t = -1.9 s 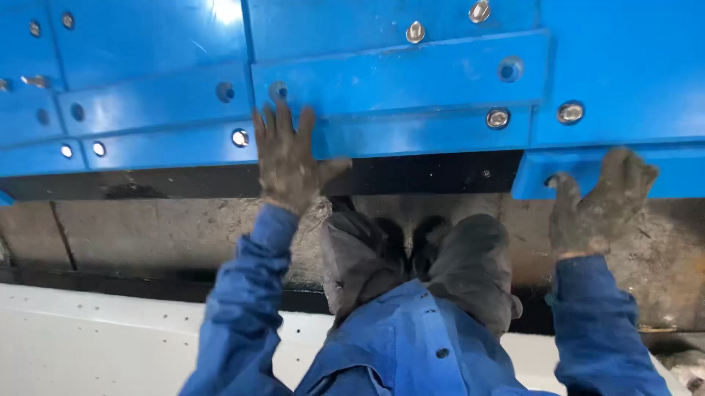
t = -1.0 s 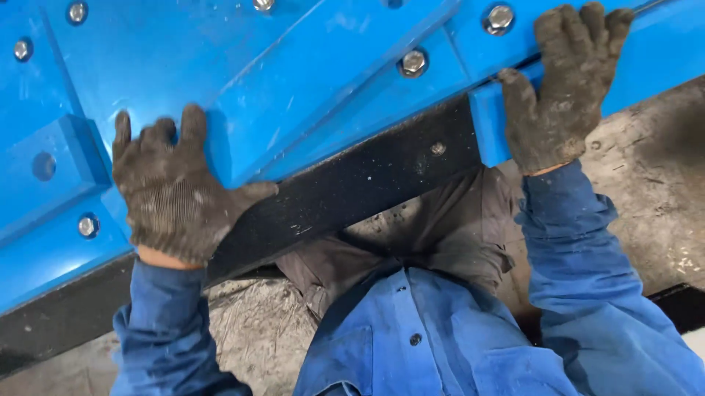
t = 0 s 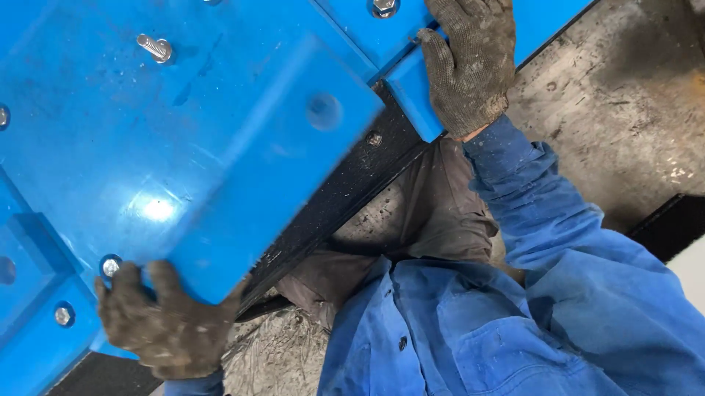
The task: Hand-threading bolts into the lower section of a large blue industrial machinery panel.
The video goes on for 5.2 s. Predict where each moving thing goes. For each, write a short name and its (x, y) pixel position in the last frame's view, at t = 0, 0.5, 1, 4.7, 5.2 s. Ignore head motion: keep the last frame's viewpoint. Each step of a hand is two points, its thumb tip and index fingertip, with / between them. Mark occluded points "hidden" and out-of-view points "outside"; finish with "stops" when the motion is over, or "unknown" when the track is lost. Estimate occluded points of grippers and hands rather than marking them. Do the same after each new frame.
blue plastic strip with two holes: (256, 192) (292, 204) (287, 204) (262, 228) (253, 234)
left hand: (237, 265)/(155, 260) (275, 276)/(208, 252) (271, 262)/(198, 252) (163, 337)/(160, 317) (301, 246)/(244, 206)
right hand: (426, 35)/outside (398, 104)/(406, 37) (401, 164)/(365, 98) unknown

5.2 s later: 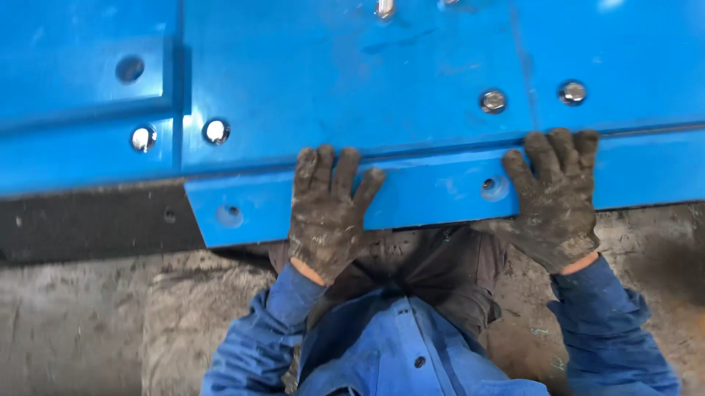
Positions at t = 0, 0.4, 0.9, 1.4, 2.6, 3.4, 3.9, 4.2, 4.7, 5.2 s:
blue plastic strip with two holes: (363, 198) (372, 196) (381, 204) (395, 189) (390, 186) (396, 190) (394, 191) (395, 187) stops
silver hex bolt with washer: (449, 2) (481, 7) (522, 14) (551, 188) (523, 172) (535, 175) (532, 180) (531, 173) (528, 171) (534, 166)
left hand: (389, 234)/(379, 171) (391, 234)/(385, 170) (398, 242)/(394, 179) (403, 221)/(403, 165) (408, 223)/(402, 163) (409, 224)/(407, 163) (413, 218)/(405, 162) (412, 220)/(406, 157) stops
right hand: (467, 219)/(511, 158) (454, 39)/(463, 9) (500, 39)/(498, 33) (502, 203)/(531, 171) (513, 196)/(516, 176) (523, 197)/(532, 177) (532, 203)/(534, 176) (514, 197)/(519, 178) (510, 191)/(527, 173) (511, 180)/(533, 177)

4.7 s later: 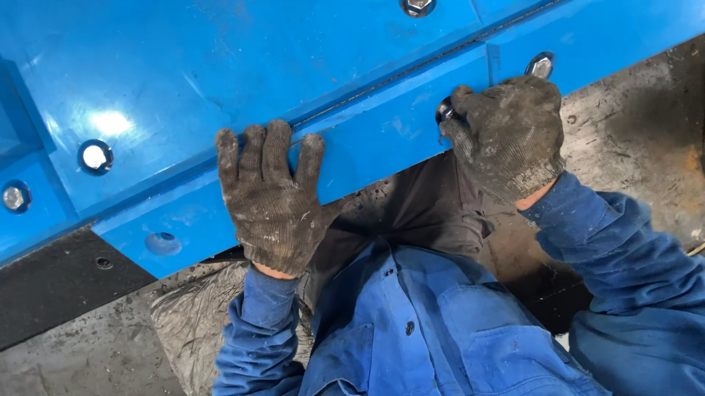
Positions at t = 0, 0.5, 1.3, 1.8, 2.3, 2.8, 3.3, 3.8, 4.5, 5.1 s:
left hand: (353, 196)/(318, 136) (354, 193)/(318, 137) (365, 198)/(317, 141) (359, 197)/(321, 140) (362, 199)/(323, 141) (360, 192)/(320, 137) (353, 189)/(322, 129) (349, 185)/(320, 130) (351, 201)/(306, 150) (357, 200)/(302, 145)
right hand: (442, 128)/(454, 103) (440, 117)/(462, 106) (456, 122)/(454, 99) (459, 125)/(455, 105) (458, 125)/(458, 101) (452, 121)/(468, 107) (448, 120)/(464, 112) (448, 114)/(452, 96) (441, 125)/(456, 104) (446, 123)/(452, 104)

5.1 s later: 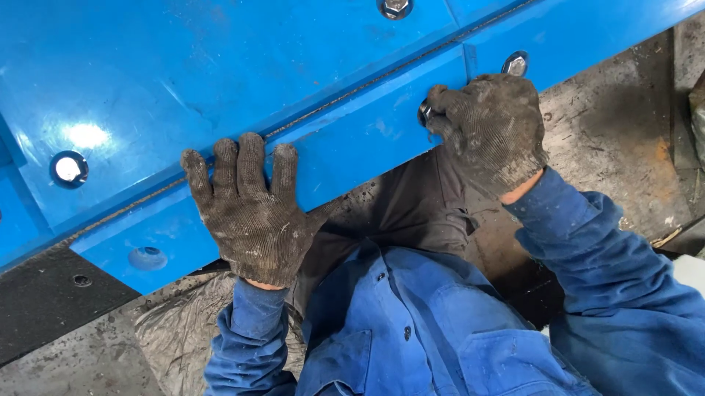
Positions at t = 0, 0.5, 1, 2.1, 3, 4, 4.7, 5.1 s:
blue plastic strip with two holes: (300, 176) (302, 175) (302, 171) (302, 223) (296, 211) (305, 192) (316, 200) (314, 192)
silver hex bolt with washer: (426, 113) (430, 109) (431, 109) hidden (380, 190) stops
silver hex bolt with washer: hidden hidden hidden hidden (185, 298) hidden (161, 288) (168, 278)
left hand: (345, 201)/(288, 146) (345, 199)/(287, 146) (347, 201)/(291, 145) (242, 288)/(106, 321) (237, 293)/(113, 317) (238, 281)/(126, 302) (235, 278)/(136, 285) (230, 283)/(137, 290)
right hand: (430, 123)/(435, 104) (438, 124)/(443, 101) (429, 119)/(440, 100) outside (217, 294)/(181, 262) (184, 307)/(159, 302) (186, 290)/(135, 281) (187, 283)/(145, 249)

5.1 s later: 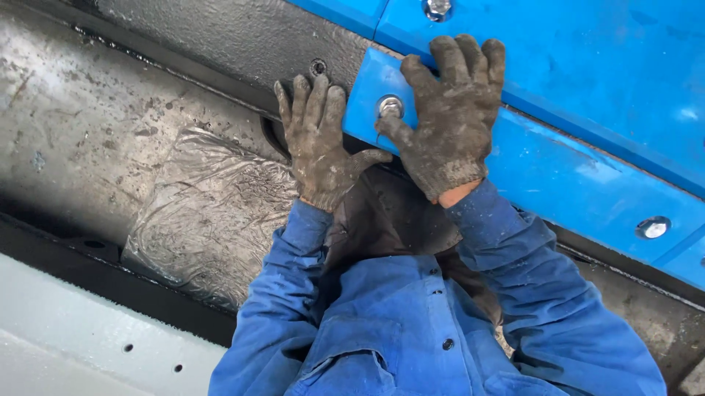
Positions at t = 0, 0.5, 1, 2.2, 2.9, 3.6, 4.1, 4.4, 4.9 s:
blue plastic strip with two holes: (520, 167) (492, 141) (492, 141) (492, 141) (492, 141) (492, 141) (451, 174) stops
silver hex bolt with washer: (390, 108) (351, 81) (351, 81) (351, 81) (351, 81) (351, 81) (319, 104) (320, 104) (327, 100)
dirty grey work glove: hidden hidden (415, 215) outside outside outside outside hidden hidden
dirty grey work glove: hidden hidden hidden (439, 245) (470, 232) (565, 113) stops
left hand: (390, 158)/(337, 87) (366, 188)/(391, 141) (464, 229)/(494, 201) (423, 128)/(418, 126) (499, 213)/(503, 195) (518, 52)/outside (324, 115)/(306, 99) (320, 118)/(317, 92) (329, 116)/(326, 89)
right hand: (381, 125)/(406, 72) (415, 159)/(430, 103) (485, 196)/(486, 155) (515, 253)/(479, 190) (444, 227)/(457, 200) (516, 223)/(562, 205) (372, 177)/(396, 118) (366, 175)/(393, 118) (371, 173)/(397, 113)

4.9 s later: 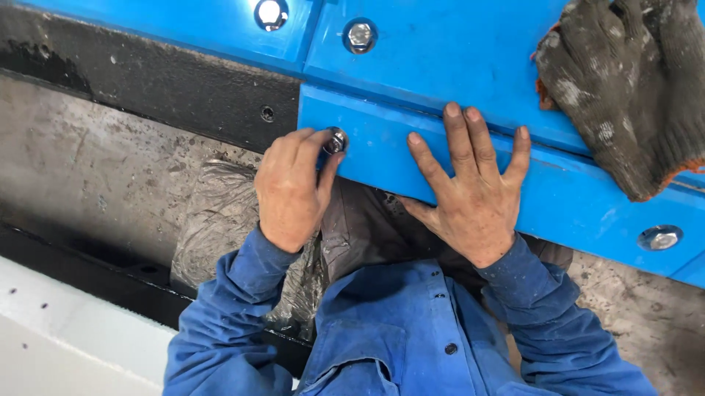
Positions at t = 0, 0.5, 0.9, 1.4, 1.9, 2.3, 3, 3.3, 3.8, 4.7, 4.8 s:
blue plastic strip with two holes: (493, 183) (500, 179) (501, 179) (505, 183) (500, 189) (498, 183) (520, 183) (520, 183) (520, 183) (499, 186) (501, 186)
silver hex bolt with washer: (661, 239) (661, 239) (661, 239) (661, 239) (661, 239) (661, 239) (661, 239) (675, 228) (681, 228) (667, 237) (667, 237)
silver hex bolt with washer: (334, 141) (340, 134) (346, 133) (347, 139) (339, 140) (336, 141) (356, 140) (344, 148) (353, 147) hidden hidden
left hand: (340, 155)/(329, 132) (343, 147)/(332, 129) (350, 145)/(341, 124) (352, 155)/(346, 131) (335, 166)/(343, 142) (343, 161)/(333, 145) (359, 160)/(349, 141) (348, 159)/(333, 148) (346, 169)/(347, 141) (374, 191)/(367, 124) (375, 189)/(368, 123)
right hand: (401, 197)/(409, 136) (400, 198)/(412, 134) (403, 196)/(414, 132) (405, 198)/(415, 135) (404, 204)/(415, 142) (405, 199)/(419, 132) (466, 217)/(487, 178) (679, 246)/outside (679, 243)/outside (613, 270)/outside (618, 269)/(690, 232)

